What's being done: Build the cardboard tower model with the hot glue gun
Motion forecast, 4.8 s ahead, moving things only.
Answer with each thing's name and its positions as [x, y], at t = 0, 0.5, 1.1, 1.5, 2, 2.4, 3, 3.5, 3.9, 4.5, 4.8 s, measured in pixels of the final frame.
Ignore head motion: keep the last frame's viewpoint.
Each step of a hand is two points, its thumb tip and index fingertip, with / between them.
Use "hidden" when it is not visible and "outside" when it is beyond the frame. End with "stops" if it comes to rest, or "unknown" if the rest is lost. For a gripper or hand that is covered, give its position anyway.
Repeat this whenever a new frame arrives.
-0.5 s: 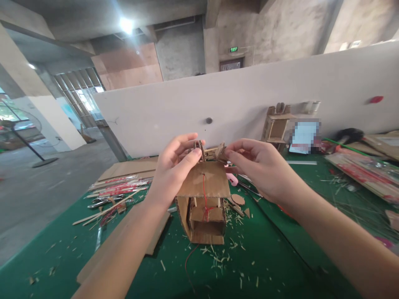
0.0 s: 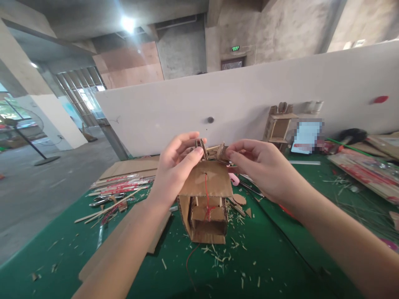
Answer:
small cardboard axle bracket: [222, 153] [221, 154] [219, 153] [219, 153] [218, 155] [218, 157] [217, 157] stops
left hand: [204, 147]/[201, 137] [202, 148]/[204, 139] [202, 148]/[204, 139] [202, 150]/[205, 140] [204, 151]/[206, 139] [205, 151]/[208, 138] [181, 139]/[198, 140] [192, 145]/[203, 144] [197, 151]/[201, 138] [190, 151]/[200, 135] [184, 159]/[194, 141]
right hand: [224, 151]/[220, 156] [224, 151]/[222, 158] [223, 151]/[224, 161] [223, 150]/[216, 150] [221, 151]/[216, 154] [221, 151]/[217, 153] [224, 154]/[222, 163] [222, 157]/[219, 163] [224, 157]/[217, 162] [229, 148]/[217, 146] [224, 154]/[208, 151]

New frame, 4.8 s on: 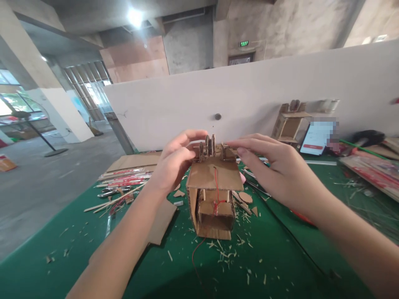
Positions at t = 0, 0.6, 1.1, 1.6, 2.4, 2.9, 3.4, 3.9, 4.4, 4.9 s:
left hand: [196, 153]/[207, 135] [217, 153]/[219, 134] [220, 155]/[231, 143] [218, 154]/[236, 150] [219, 154]/[235, 152] [215, 158]/[230, 131] [193, 160]/[206, 133] [195, 159]/[208, 140] [201, 158]/[204, 146] [203, 158]/[204, 148]
right hand: [239, 150]/[221, 146] [240, 153]/[222, 145] [235, 152]/[227, 147] [234, 153]/[227, 149] [236, 153]/[228, 150] [240, 150]/[230, 149] [241, 151]/[225, 148] [238, 152]/[227, 142] [238, 152]/[225, 153] [239, 151]/[225, 151]

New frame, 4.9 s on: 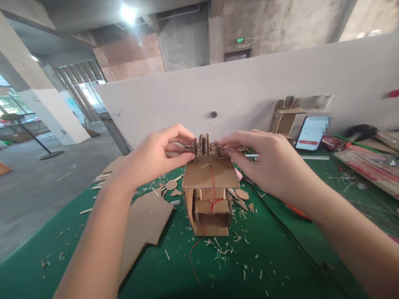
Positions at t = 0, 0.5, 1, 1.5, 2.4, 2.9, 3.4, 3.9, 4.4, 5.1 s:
small cardboard axle bracket: [221, 151] [221, 150] [221, 151] [221, 151] [222, 152] [221, 152] [218, 152] [213, 150] [209, 150] [210, 148]
cardboard pulley wheel on axle: [204, 145] [205, 145] [205, 145] [206, 144] [205, 148] [202, 146] [200, 144] [201, 146] [196, 145] [194, 144]
pink hot glue gun: [239, 174] [239, 174] [239, 174] [239, 174] [239, 174] [239, 174] [239, 174] [229, 160] [239, 141] [295, 107]
left hand: [196, 156]/[196, 146] [191, 154]/[201, 136] [197, 155]/[200, 145] [198, 154]/[199, 145] [208, 147]/[225, 146] [209, 147]/[226, 150] [205, 146]/[221, 137] [203, 137]/[212, 135] [204, 138]/[207, 140] [160, 112]/[180, 121]
right hand: [232, 148]/[217, 149] [232, 149]/[214, 141] [232, 149]/[211, 142] [234, 149]/[211, 143] [238, 148]/[225, 129] [229, 151]/[219, 138] [251, 173]/[247, 176] [229, 169]/[235, 167] [244, 145]/[242, 148] [274, 129]/[290, 144]

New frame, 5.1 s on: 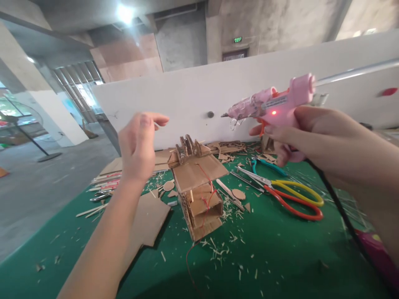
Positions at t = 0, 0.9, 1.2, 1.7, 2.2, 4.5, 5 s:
cardboard tower model: [198, 194] [202, 194] [203, 192] [201, 190] [202, 180] [201, 178] [198, 178]
small cardboard axle bracket: [202, 149] [204, 149] [208, 148] [210, 148] [205, 141] [206, 142] [201, 142]
cardboard pulley wheel on axle: [186, 145] [187, 145] [192, 143] [194, 142] [193, 138] stops
pink hot glue gun: [281, 108] [297, 101] [278, 112] [269, 119] [271, 128] [275, 134] [266, 135]
left hand: [150, 114]/[172, 123] [187, 186]/[193, 138] [191, 190]/[197, 139] [191, 182]/[196, 134] [199, 172]/[193, 128] [186, 164]/[187, 132] [177, 158]/[179, 134]
right hand: [265, 130]/[281, 144] [271, 126]/[286, 139] [251, 126]/[250, 131] [239, 135]/[240, 136] [249, 147]/[295, 153] [261, 153]/[303, 153] [253, 152]/[295, 155]

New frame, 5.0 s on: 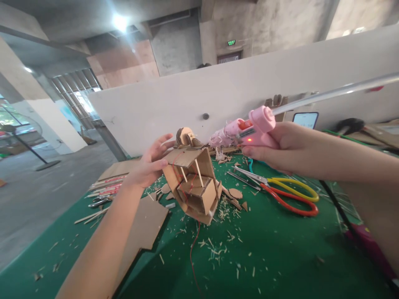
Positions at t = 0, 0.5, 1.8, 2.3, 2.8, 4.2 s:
small cardboard axle bracket: [195, 143] [190, 142] [183, 151] [181, 152] [180, 154] [174, 155]
cardboard pulley wheel on axle: [186, 137] [184, 137] [182, 141] [182, 142] [183, 143] [180, 144]
pink hot glue gun: [248, 133] [245, 135] [234, 148] [236, 141] [225, 141] [226, 143]
left hand: [171, 160]/[173, 137] [164, 155]/[172, 139] [164, 153]/[173, 143] [154, 160]/[174, 141] [162, 163]/[174, 142] [160, 160]/[172, 144]
right hand: [242, 150]/[281, 151] [239, 155]/[276, 153] [230, 166]/[260, 162] [233, 160]/[268, 159] [218, 157]/[239, 169] [218, 161]/[253, 175]

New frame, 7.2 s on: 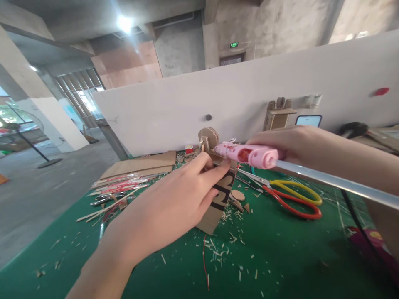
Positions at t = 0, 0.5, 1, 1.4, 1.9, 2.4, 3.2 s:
cardboard tower model: [213, 189] [214, 189] [198, 185] [198, 189] [197, 193] [191, 193] [195, 193]
cardboard pulley wheel on axle: [208, 138] [213, 138] [191, 140] [185, 144] [182, 148] [181, 148] [184, 151]
pink hot glue gun: [247, 154] [252, 138] [256, 127] [225, 165] [226, 169] [225, 173] [225, 173]
left hand: [215, 189]/[236, 165] [215, 188]/[232, 168] [201, 177]/[208, 166] [202, 173]/[181, 151] [188, 182]/[183, 134] [177, 179]/[186, 137] [192, 163]/[197, 147]

